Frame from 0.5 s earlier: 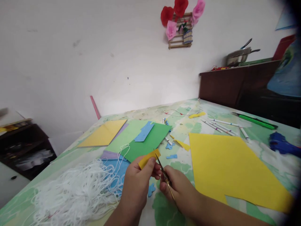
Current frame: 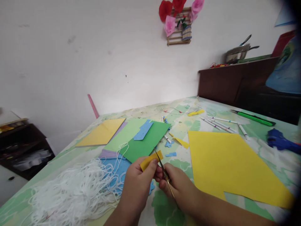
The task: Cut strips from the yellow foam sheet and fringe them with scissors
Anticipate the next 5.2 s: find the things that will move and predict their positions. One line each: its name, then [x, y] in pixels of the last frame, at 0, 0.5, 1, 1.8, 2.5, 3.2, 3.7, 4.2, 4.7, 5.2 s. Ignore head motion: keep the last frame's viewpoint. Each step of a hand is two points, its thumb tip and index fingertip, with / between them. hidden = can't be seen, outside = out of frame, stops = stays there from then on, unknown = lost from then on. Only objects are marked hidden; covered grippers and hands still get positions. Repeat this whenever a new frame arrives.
left hand: [158, 159]/[159, 166] [157, 161]/[159, 168] [158, 160]/[160, 167] [155, 159]/[157, 167] [156, 160]/[157, 167] [156, 161]/[156, 169] [156, 161]/[155, 169] [156, 162]/[156, 171] [156, 162]/[157, 166] [155, 163]/[155, 173]
right hand: [157, 181]/[161, 179] [156, 182]/[161, 180] [155, 184]/[162, 182] [156, 184]/[159, 181] [155, 184]/[159, 181] [155, 186]/[158, 184] [157, 186]/[161, 186] [155, 187]/[160, 185] [156, 188]/[161, 185] [157, 190]/[161, 187]

